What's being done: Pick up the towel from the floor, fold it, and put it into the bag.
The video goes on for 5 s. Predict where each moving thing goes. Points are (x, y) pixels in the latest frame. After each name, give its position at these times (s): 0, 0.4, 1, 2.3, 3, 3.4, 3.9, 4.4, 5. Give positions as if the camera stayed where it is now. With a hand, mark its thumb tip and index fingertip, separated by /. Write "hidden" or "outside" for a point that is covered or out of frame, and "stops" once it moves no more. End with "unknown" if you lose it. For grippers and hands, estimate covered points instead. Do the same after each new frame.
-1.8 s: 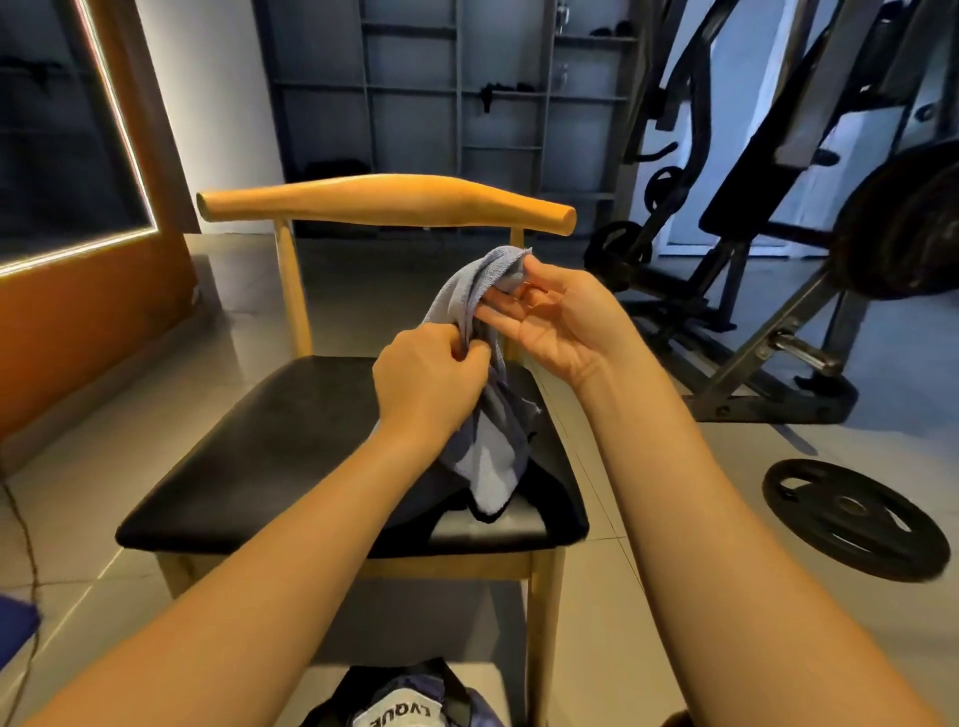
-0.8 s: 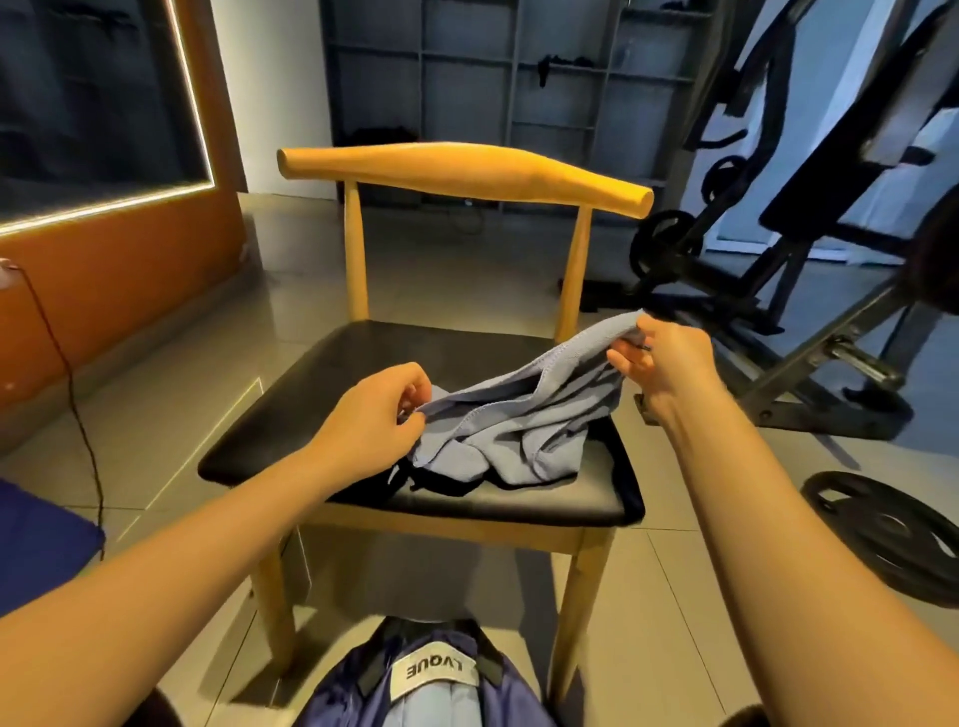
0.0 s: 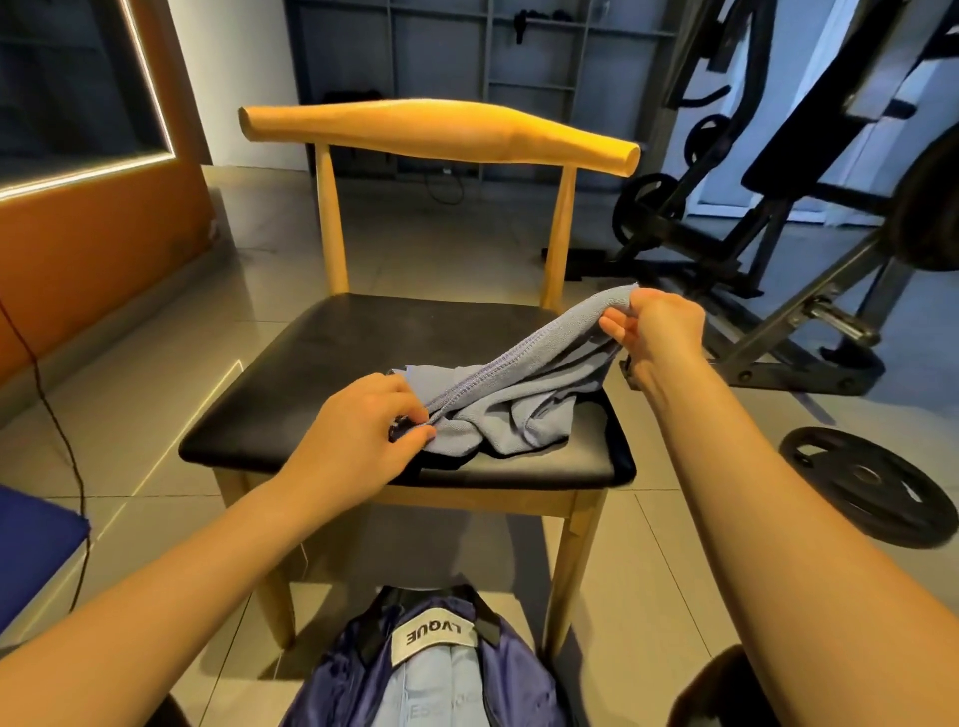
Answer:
light blue towel: (512, 393) (490, 369) (432, 253) (436, 374) (432, 422) (452, 424) (473, 447) (466, 437) (457, 430)
left hand: (432, 431)/(422, 429) (366, 336)/(363, 339) (196, 16)/(203, 16) (302, 429)/(316, 426) (306, 502)/(315, 500) (407, 373)/(404, 376) (544, 329)/(524, 329) (522, 321)/(526, 321) (527, 305)/(531, 304)
right hand: (633, 299)/(627, 297) (640, 280)/(631, 274) (653, 46)/(634, 39) (573, 420)/(571, 427) (574, 493)/(569, 502) (569, 378)/(562, 383) (565, 347)/(552, 346) (537, 323)/(531, 318) (533, 314)/(522, 318)

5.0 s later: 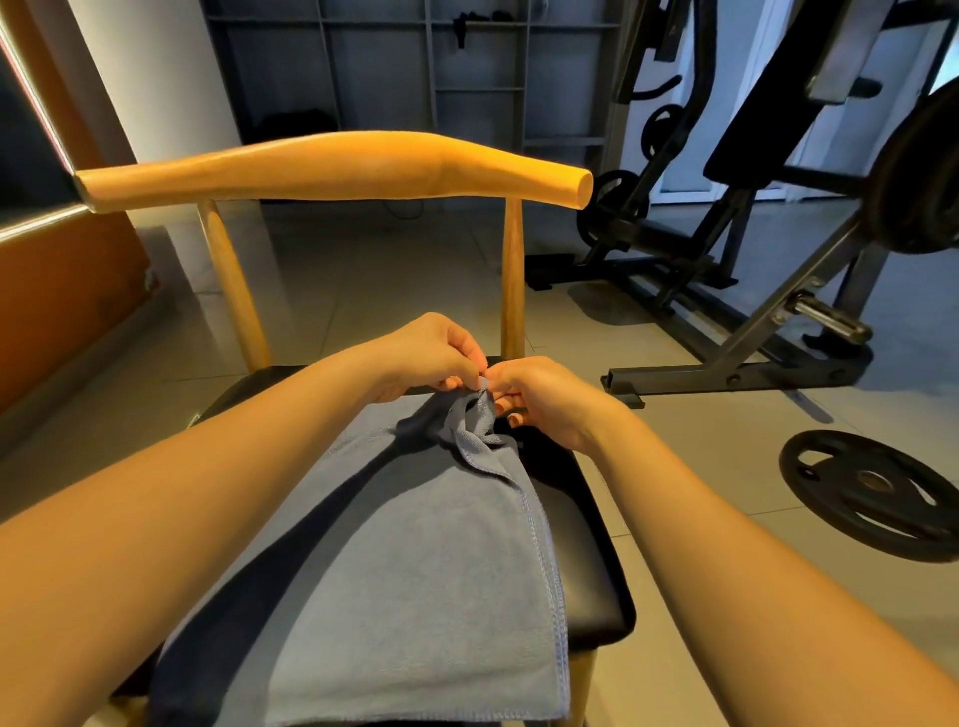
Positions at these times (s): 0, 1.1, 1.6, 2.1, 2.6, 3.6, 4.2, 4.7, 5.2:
light blue towel: (402, 562) (396, 555) (397, 551) (393, 549) (390, 558) (386, 543) (403, 547) (404, 539) (402, 533)
left hand: (476, 381)/(482, 379) (409, 372)/(407, 378) (325, 406)/(336, 406) (346, 418)/(338, 419) (355, 419)/(358, 401) (295, 381)/(300, 387) (320, 410)/(315, 413) (298, 399)/(292, 410) (350, 400)/(345, 390)
right hand: (486, 393)/(473, 398) (528, 372)/(522, 370) (511, 411)/(520, 417) (481, 413)/(480, 419) (438, 423)/(428, 391) (434, 417)/(430, 421) (512, 391)/(526, 395) (514, 390)/(518, 397) (498, 416)/(521, 423)

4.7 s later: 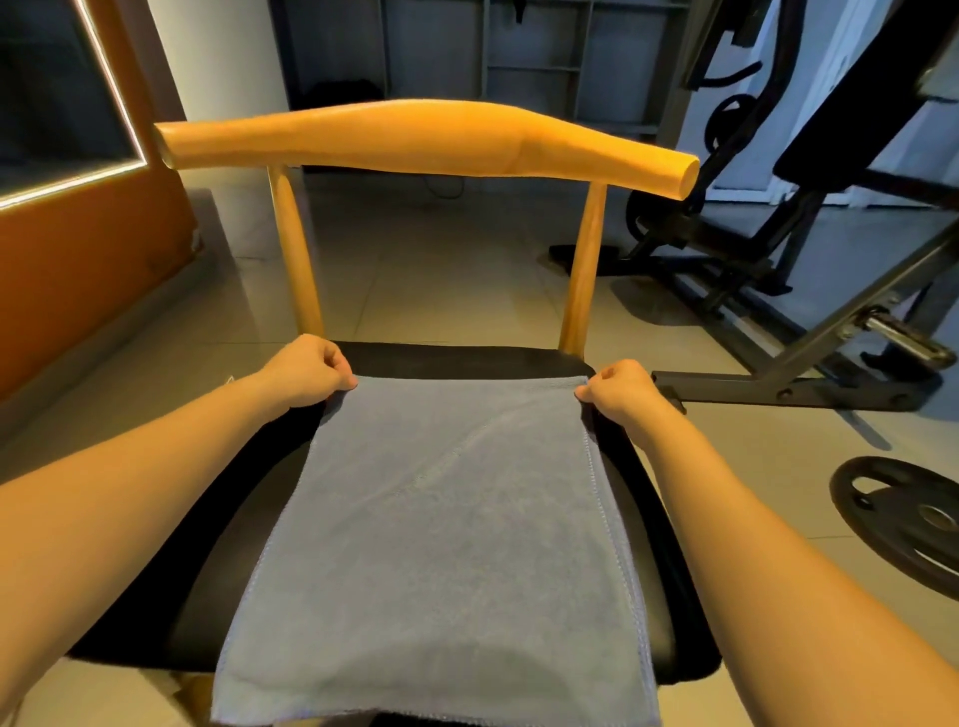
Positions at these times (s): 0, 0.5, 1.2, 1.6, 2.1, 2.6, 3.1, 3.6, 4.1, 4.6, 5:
light blue towel: (453, 532) (453, 527) (453, 527) (456, 530) (455, 530) (453, 507) (456, 476) (455, 532) (459, 548) (454, 552) (460, 526)
left hand: (353, 377)/(346, 388) (407, 383)/(401, 372) (423, 402)/(403, 361) (432, 430)/(417, 388) (370, 399)/(361, 395) (344, 364)/(339, 369) (320, 329)/(320, 332) (279, 516)/(272, 517) (270, 617)/(256, 629) (262, 613)/(259, 624) (339, 470)/(322, 480)
right hand: (578, 388)/(580, 396) (563, 415)/(586, 424) (577, 397)/(588, 407) (589, 425)/(601, 423) (560, 378)/(565, 388) (577, 359)/(568, 357) (591, 331)/(585, 336) (634, 460)/(630, 467) (651, 540)/(651, 540) (638, 515)/(646, 522) (578, 445)/(590, 431)

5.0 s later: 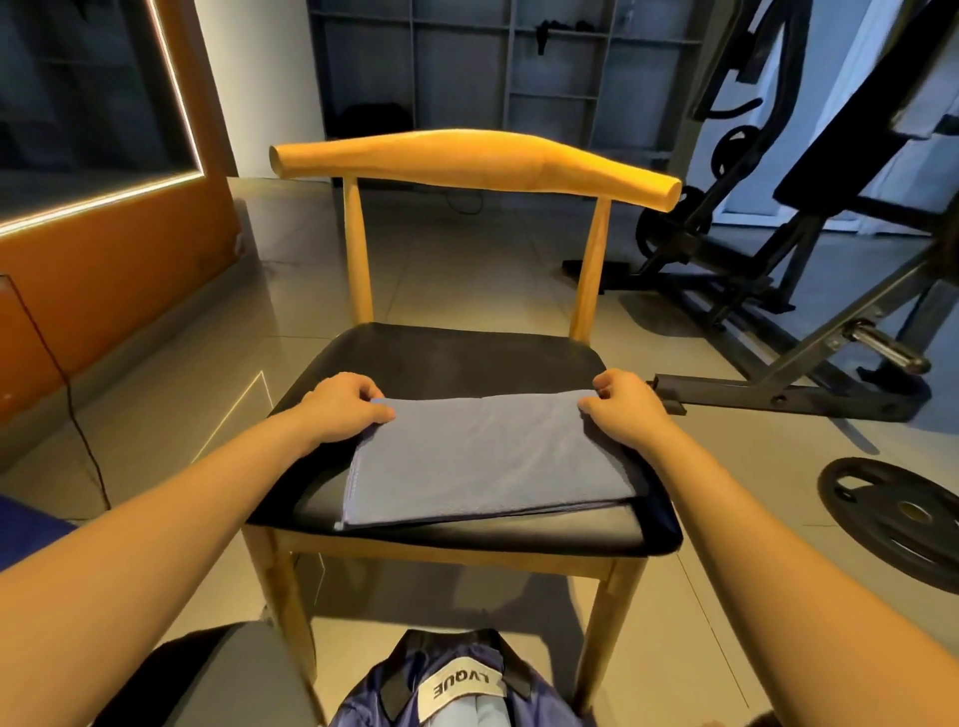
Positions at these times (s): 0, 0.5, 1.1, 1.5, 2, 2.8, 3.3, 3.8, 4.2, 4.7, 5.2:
light blue towel: (487, 457) (478, 443) (478, 446) (478, 444) (467, 437) (453, 440) (452, 438) (477, 462) (480, 464) (479, 458) (481, 455)
left hand: (396, 409)/(383, 416) (378, 396)/(368, 397) (426, 441)/(416, 392) (427, 466)/(411, 397) (398, 415)/(374, 408) (367, 454)/(353, 451) (354, 472)/(353, 467) (403, 516)/(403, 513) (399, 529)/(408, 509) (392, 497)/(401, 500) (404, 479)/(391, 513)
right hand: (581, 399)/(592, 391) (561, 370)/(571, 381) (577, 412)/(594, 422) (600, 445)/(607, 448) (608, 399)/(606, 403) (510, 454)/(527, 474) (470, 498)/(488, 501) (542, 522)/(535, 521) (547, 561)/(536, 532) (540, 565)/(531, 541) (545, 510)/(550, 545)

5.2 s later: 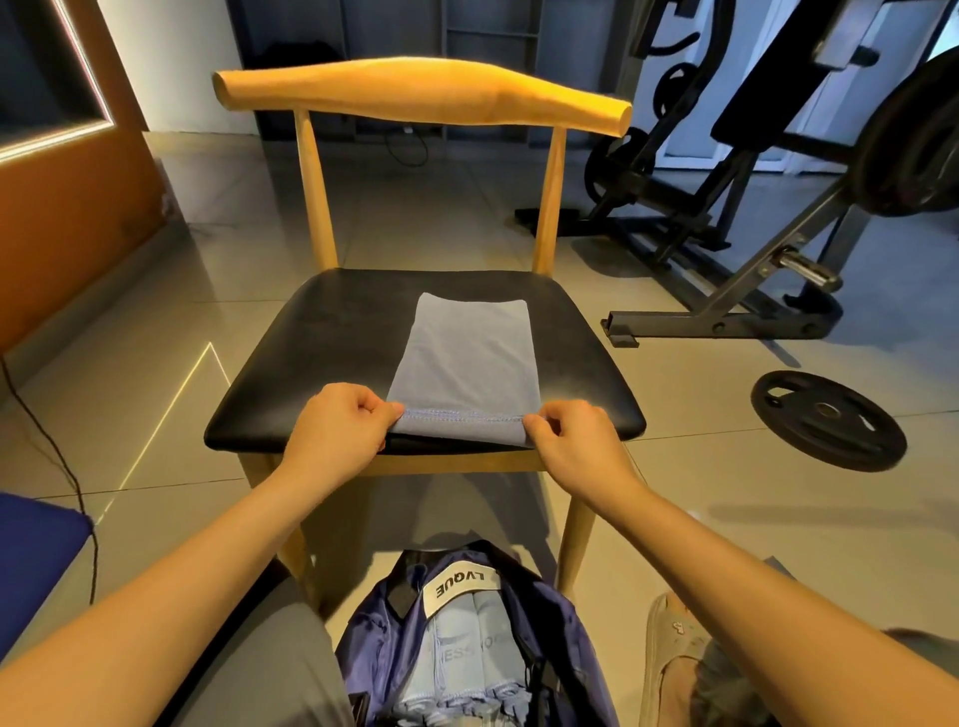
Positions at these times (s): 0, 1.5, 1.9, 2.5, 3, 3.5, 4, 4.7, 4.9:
light blue towel: (468, 370) (468, 354) (465, 351) (467, 353) (464, 366) (461, 365) (459, 362) (459, 349) (459, 346)
left hand: (398, 398)/(389, 430) (415, 366)/(408, 371) (421, 378)/(418, 374) (429, 364)/(419, 361) (420, 352)/(418, 365) (436, 393)/(428, 368) (428, 337)/(404, 361) (451, 320)/(415, 341) (455, 319)/(428, 340)
right hand: (529, 413)/(535, 443) (522, 385)/(525, 378) (514, 392)/(516, 380) (500, 379)/(518, 380) (511, 366)/(518, 370) (500, 385)/(513, 373) (504, 335)/(515, 342) (499, 324)/(513, 335) (502, 320)/(514, 336)

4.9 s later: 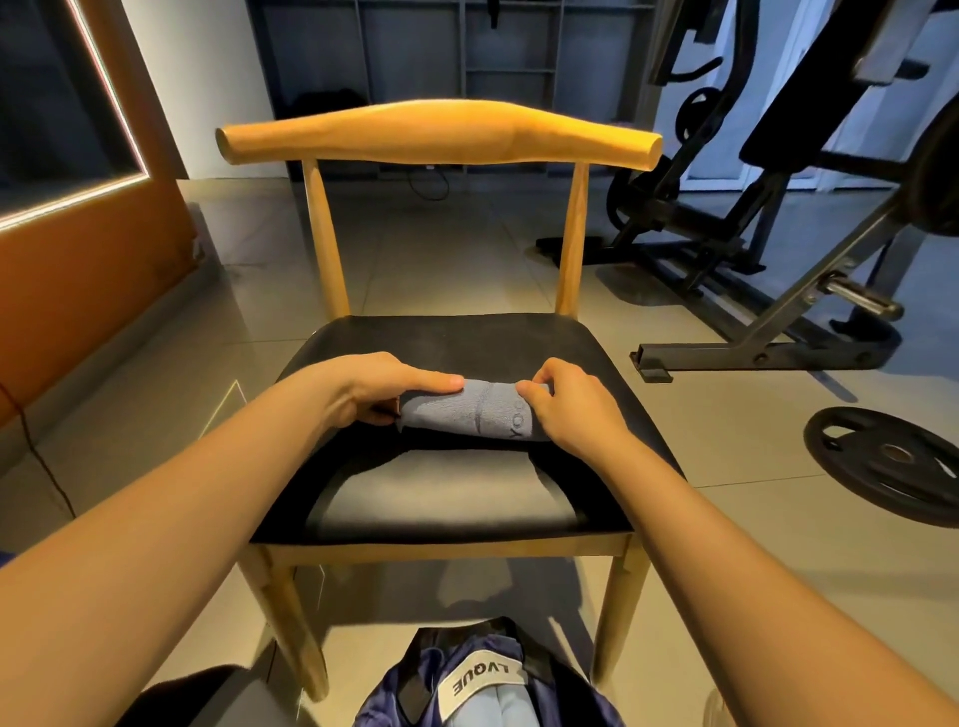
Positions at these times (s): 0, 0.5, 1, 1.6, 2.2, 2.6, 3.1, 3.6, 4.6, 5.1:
light blue towel: (474, 409) (511, 502) (473, 704) outside outside outside outside outside outside outside
navy duffel bag: (485, 684) (485, 684) (485, 684) (485, 684) (485, 684) (485, 684) outside outside outside outside
left hand: (467, 383)/(439, 400) (462, 444)/(479, 429) (451, 639)/(434, 636) outside outside outside outside outside outside outside
right hand: (521, 379)/(536, 396) (487, 425)/(481, 410) (474, 680)/(460, 656) outside outside outside outside outside outside outside

